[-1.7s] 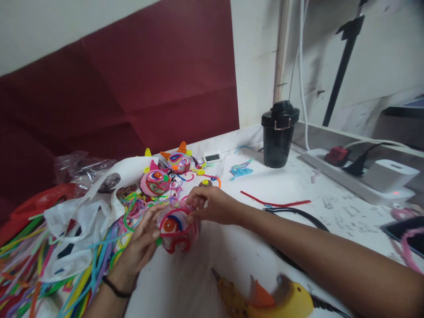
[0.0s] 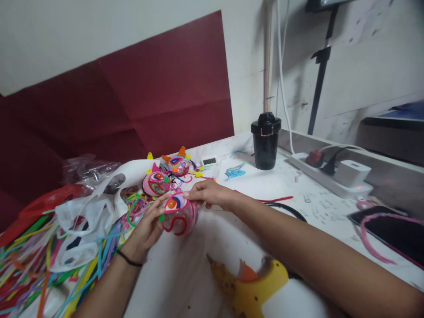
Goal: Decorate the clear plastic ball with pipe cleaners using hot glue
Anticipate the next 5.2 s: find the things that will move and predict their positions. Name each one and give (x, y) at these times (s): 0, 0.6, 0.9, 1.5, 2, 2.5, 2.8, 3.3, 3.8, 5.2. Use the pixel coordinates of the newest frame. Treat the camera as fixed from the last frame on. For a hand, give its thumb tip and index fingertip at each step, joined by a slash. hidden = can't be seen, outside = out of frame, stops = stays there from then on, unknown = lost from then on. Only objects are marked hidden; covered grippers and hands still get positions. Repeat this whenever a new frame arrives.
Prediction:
clear plastic ball with pipe cleaner trim: (178, 216) (179, 218) (182, 219) (184, 219) (186, 219) (184, 219) (185, 220) (184, 221) (186, 220) (180, 219)
pink-rimmed eye decoration: (174, 203) (176, 205) (181, 207) (193, 207) (192, 208) (195, 209) (196, 210) (196, 213) (194, 212) (185, 210)
left hand: (168, 208)/(170, 195) (169, 208)/(172, 197) (173, 211)/(174, 197) (179, 225)/(177, 198) (183, 226)/(177, 198) (183, 222)/(178, 199) (184, 215)/(179, 200) (182, 218)/(178, 202) (182, 216)/(181, 200) (172, 211)/(176, 198)
right hand: (177, 197)/(194, 200) (178, 202)/(192, 200) (177, 202)/(188, 200) (187, 212)/(194, 205) (182, 215)/(195, 207) (187, 216)/(198, 206) (186, 217)/(197, 209) (194, 219)/(202, 206) (194, 214)/(205, 209) (184, 214)/(200, 210)

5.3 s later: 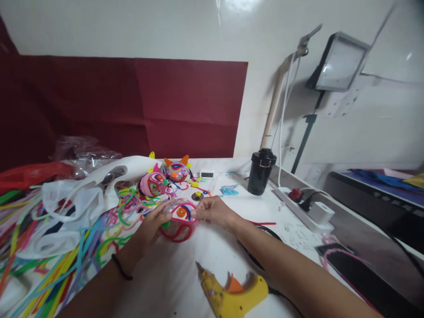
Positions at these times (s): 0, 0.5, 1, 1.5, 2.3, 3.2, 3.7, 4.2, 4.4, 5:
pink-rimmed eye decoration: (184, 212) (167, 215) (176, 214) (186, 216) (192, 214) (192, 215) (193, 214) (194, 214) (194, 215) (190, 211)
right hand: (187, 216)/(199, 215) (175, 214)/(190, 212) (184, 217)/(184, 205) (194, 218)/(188, 207) (198, 217)/(192, 207) (198, 217)/(192, 207) (200, 214)/(195, 206) (230, 272)/(221, 249) (234, 288)/(224, 265) (199, 219)/(202, 218)

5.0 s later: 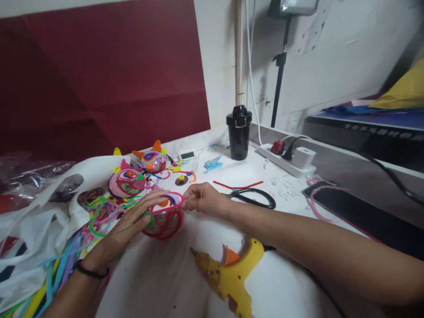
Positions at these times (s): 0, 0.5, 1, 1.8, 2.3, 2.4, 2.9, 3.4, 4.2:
clear plastic ball with pipe cleaner trim: (163, 217) (163, 217) (163, 217) (160, 222) (156, 221) (156, 221) (159, 220) (160, 222) (158, 226)
pink-rimmed eye decoration: (167, 202) (167, 203) (165, 205) (155, 215) (151, 217) (152, 217) (154, 216) (153, 217) (162, 215)
left hand: (152, 217)/(166, 203) (153, 217)/(167, 202) (158, 214)/(168, 205) (153, 223)/(151, 202) (147, 225)/(145, 202) (146, 225)/(144, 201) (148, 223)/(144, 200) (150, 223)/(150, 201) (162, 221)/(167, 211)
right hand: (181, 207)/(183, 205) (177, 201)/(181, 196) (171, 212)/(178, 200) (173, 219)/(172, 209) (171, 227)/(167, 205) (171, 225)/(165, 204) (178, 215)/(162, 209) (191, 218)/(182, 211) (238, 296)/(224, 266)

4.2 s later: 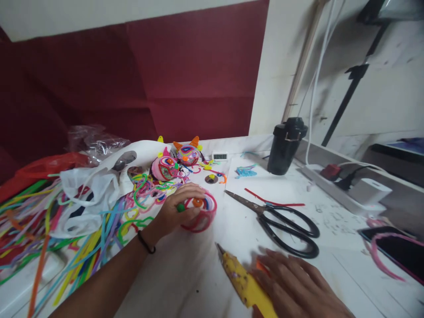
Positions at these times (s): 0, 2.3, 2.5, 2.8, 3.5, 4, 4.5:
clear plastic ball with pipe cleaner trim: (197, 212) (190, 216) stops
yellow hot glue gun: (248, 285) hidden (240, 246) (237, 245) (237, 247) stops
left hand: (202, 209)/(206, 201) (186, 201)/(205, 200) stops

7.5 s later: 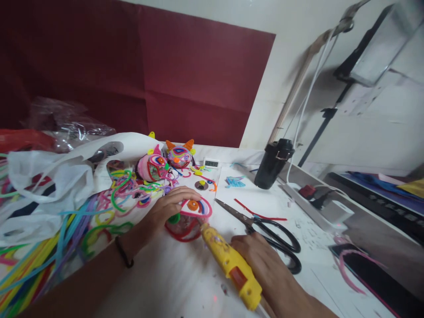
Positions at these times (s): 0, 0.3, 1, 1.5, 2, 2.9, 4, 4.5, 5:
yellow hot glue gun: (231, 265) (229, 265) (227, 262) (226, 261) (227, 258) (228, 256) (230, 251) (229, 251) (229, 257)
left hand: (184, 204)/(199, 202) (187, 205)/(200, 203) (194, 210)/(199, 202) (193, 209)/(198, 200) stops
right hand: (238, 273)/(228, 256) (237, 276)/(228, 261) (238, 275)/(230, 263) (239, 269)/(233, 265) (241, 265)/(235, 262) (241, 261)/(236, 263) stops

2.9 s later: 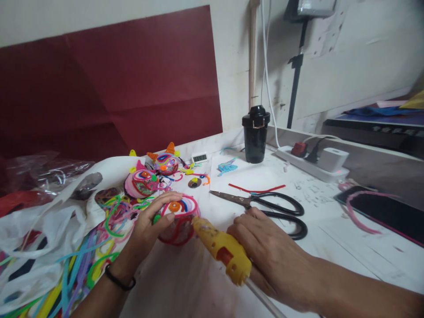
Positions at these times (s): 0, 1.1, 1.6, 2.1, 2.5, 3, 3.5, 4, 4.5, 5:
yellow hot glue gun: (221, 248) (223, 243) (222, 242) (222, 249) (218, 250) (220, 249) (223, 245) (223, 242) (224, 240) (224, 238)

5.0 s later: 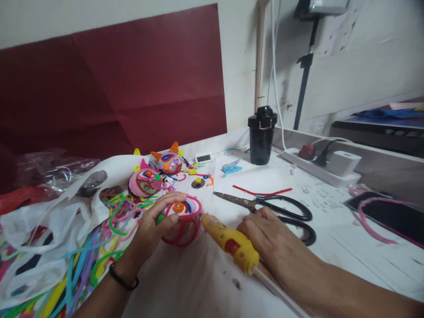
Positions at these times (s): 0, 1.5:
yellow hot glue gun: (229, 241) (240, 218)
right hand: (242, 247)/(245, 255) (249, 239)/(242, 230)

